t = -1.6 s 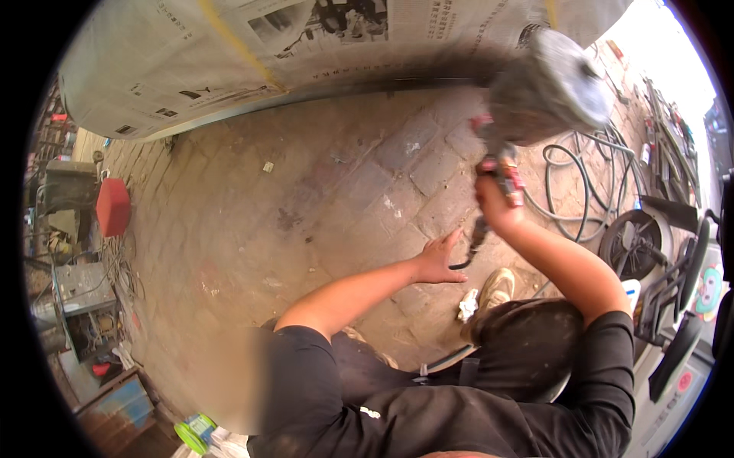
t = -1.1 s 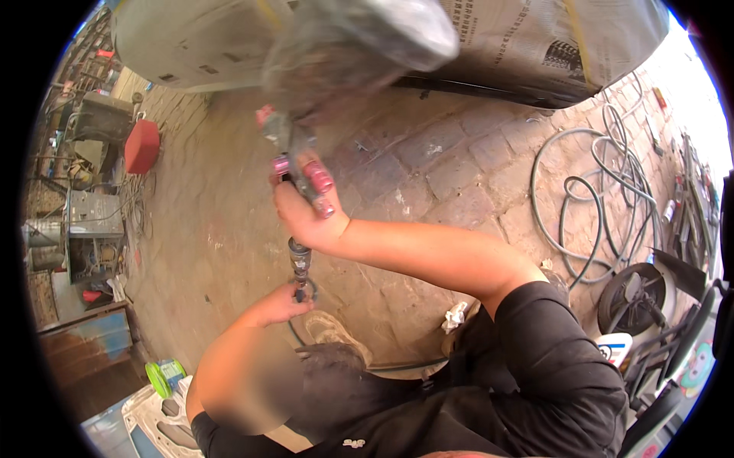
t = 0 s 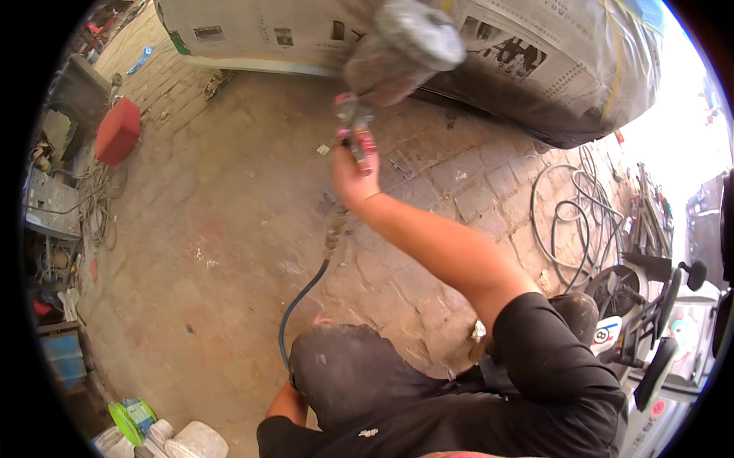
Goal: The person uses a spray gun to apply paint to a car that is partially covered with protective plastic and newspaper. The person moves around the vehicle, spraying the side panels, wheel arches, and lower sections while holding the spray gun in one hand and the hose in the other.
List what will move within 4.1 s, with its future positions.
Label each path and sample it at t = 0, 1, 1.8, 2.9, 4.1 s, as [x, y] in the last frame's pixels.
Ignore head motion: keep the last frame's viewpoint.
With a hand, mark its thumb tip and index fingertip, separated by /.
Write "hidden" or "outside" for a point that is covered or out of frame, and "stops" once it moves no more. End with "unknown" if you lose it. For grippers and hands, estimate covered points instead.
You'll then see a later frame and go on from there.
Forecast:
paint spray gun with gray cup: [367, 94] [324, 78] [332, 99] [241, 94] [163, 111]
blue air hose: [291, 307] [298, 291] [282, 285] [201, 260] [213, 258]
left hand: [338, 329]/[315, 306] [288, 334]/[283, 330] [260, 317]/[257, 310] [185, 289]/[186, 288] [207, 298]/[209, 285]
right hand: [344, 139]/[350, 133] [303, 130]/[305, 117] [329, 125]/[317, 125] [232, 122]/[224, 122] [162, 132]/[168, 131]

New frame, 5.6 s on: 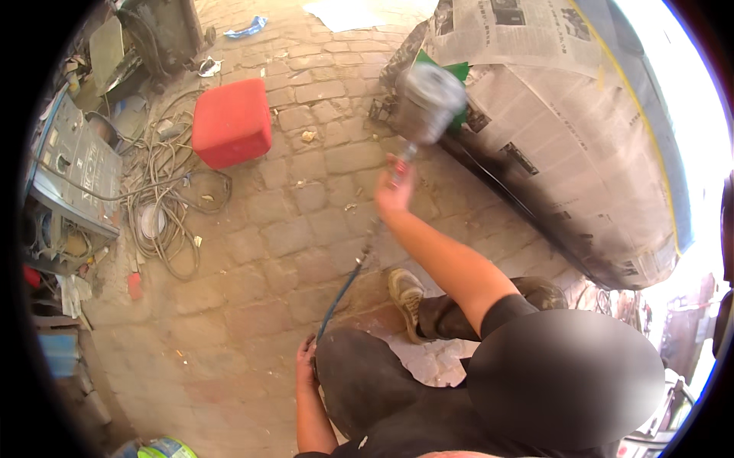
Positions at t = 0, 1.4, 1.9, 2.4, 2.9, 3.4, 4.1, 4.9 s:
paint spray gun with gray cup: [416, 135] [537, 236] [534, 245] [584, 287] [576, 283] [597, 317] [594, 319] [573, 364]
blue air hose: [337, 300] [440, 331] [436, 344] [481, 368] [470, 362] [504, 344] [514, 332] [498, 387]
left hand: [314, 344]/[314, 334] [384, 353]/[387, 343] [408, 372]/[399, 360] [484, 388]/[464, 378] [468, 381]/[457, 366] [506, 351]/[498, 350] [517, 337]/[511, 331] [504, 370]/[490, 363]
right hand: [406, 162]/[400, 162] [512, 255]/[514, 248] [514, 272]/[515, 265] [568, 298]/[568, 294] [560, 312]/[564, 306] [581, 319]/[582, 319] [581, 317]/[581, 317] [564, 366]/[567, 358]

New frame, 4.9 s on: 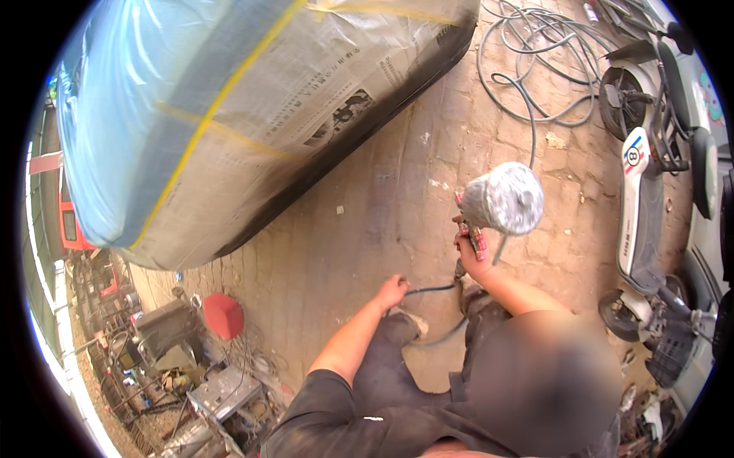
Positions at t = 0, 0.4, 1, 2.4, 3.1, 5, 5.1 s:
paint spray gun with gray cup: [482, 214] [487, 311] outside [126, 391] [134, 364] [156, 295] [157, 292]
blue air hose: [429, 290] [408, 344] outside [191, 430] [199, 427] [152, 331] [152, 324]
left hand: [409, 282]/[404, 278] [371, 373]/[367, 366] outside [147, 400]/[142, 388] [157, 385]/[154, 371] [162, 310]/[161, 305] [164, 308]/[163, 303]
right hand: [460, 237]/[455, 224] [463, 320]/[464, 305] outside [224, 396]/[231, 385] [264, 419]/[273, 413] [200, 344]/[207, 338] [200, 339]/[206, 332]

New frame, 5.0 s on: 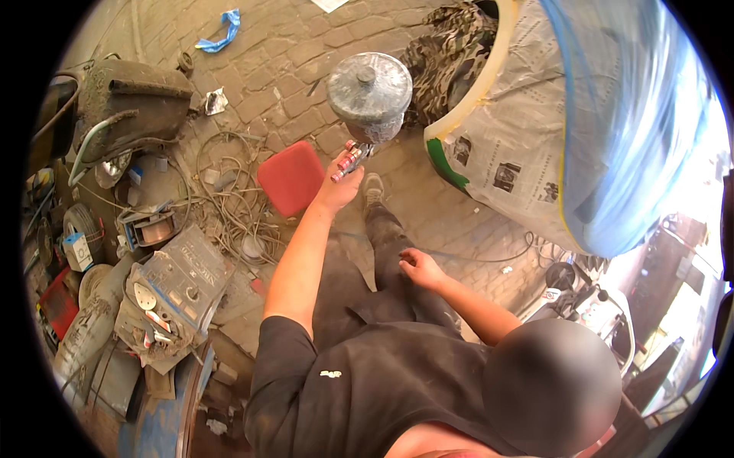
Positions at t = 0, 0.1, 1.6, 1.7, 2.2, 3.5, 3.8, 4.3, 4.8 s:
paint spray gun with gray cup: [367, 128] [374, 128] outside outside hidden outside outside outside outside
blue air hose: [470, 258] [475, 248] [403, 356] [397, 361] [402, 373] [363, 439] [344, 446] [346, 426] [412, 370]
left hand: [365, 166]/[368, 158] [371, 167]/[373, 158] [397, 345]/[399, 342] [399, 340]/[402, 338] [471, 344]/[470, 343] [341, 433]/[342, 428] [319, 447]/[319, 441] [314, 431]/[311, 425] [351, 338]/[347, 326]
right hand: [405, 261]/[406, 253] [409, 255]/[410, 247] outside/[481, 449] outside outside outside outside outside outside

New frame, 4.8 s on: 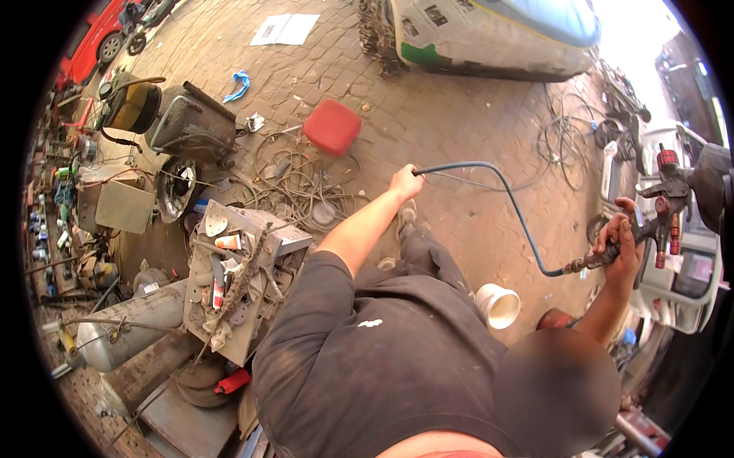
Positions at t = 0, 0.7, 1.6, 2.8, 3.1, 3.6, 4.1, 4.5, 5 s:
paint spray gun with gray cup: [685, 185] outside outside outside outside [314, 55] [366, 84] [377, 96] [404, 95]
blue air hose: [505, 183] [440, 95] [362, 47] outside [305, 16] [304, 54] [329, 72] [340, 72] [345, 62]
left hand: [423, 175]/[415, 172] [366, 80]/[362, 76] [302, 33]/[300, 46] [235, 4]/[241, 8] [258, 31]/[261, 34] [317, 12]/[319, 14] [322, 33]/[321, 31] [334, 29]/[333, 28] [331, 21]/[329, 19]
right hand: [625, 220]/[618, 199] outside outside outside outside [314, 47]/[318, 49] [359, 76]/[363, 78] [367, 88]/[368, 88] [389, 91]/[394, 90]

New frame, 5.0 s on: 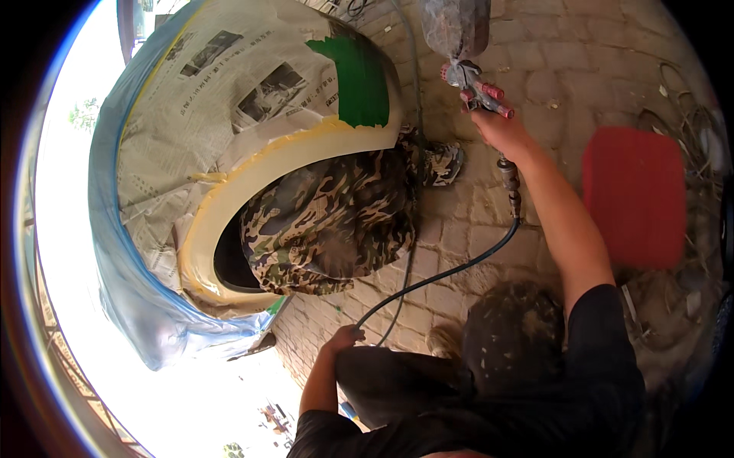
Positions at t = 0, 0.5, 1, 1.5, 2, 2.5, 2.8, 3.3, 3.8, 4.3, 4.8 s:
paint spray gun with gray cup: [462, 63] [462, 54] [451, 77] [465, 114] [471, 137] [471, 155] [449, 179] [420, 180] [370, 171] [326, 182] [266, 198]
blue air hose: [438, 276] [447, 261] [447, 260] [435, 264] [434, 270] [432, 269] [440, 277] [441, 281] [414, 287] [399, 295] [389, 307]
left hand: [363, 332]/[362, 335] [372, 322]/[371, 327] [375, 322]/[372, 328] [373, 323]/[372, 327] [372, 323]/[373, 327] [374, 324]/[375, 328] [376, 334]/[373, 337] [382, 340]/[380, 338] [378, 343]/[376, 337] [377, 348]/[372, 339] [376, 355]/[369, 344]
right hand: [472, 108]/[463, 99] [480, 94]/[469, 81] [468, 113]/[468, 111] [471, 144]/[464, 137] [471, 168]/[471, 166] [465, 182]/[461, 176] [452, 209]/[456, 209] [426, 213]/[432, 209] [399, 212]/[408, 212] [369, 222]/[373, 218] [319, 229]/[324, 226]

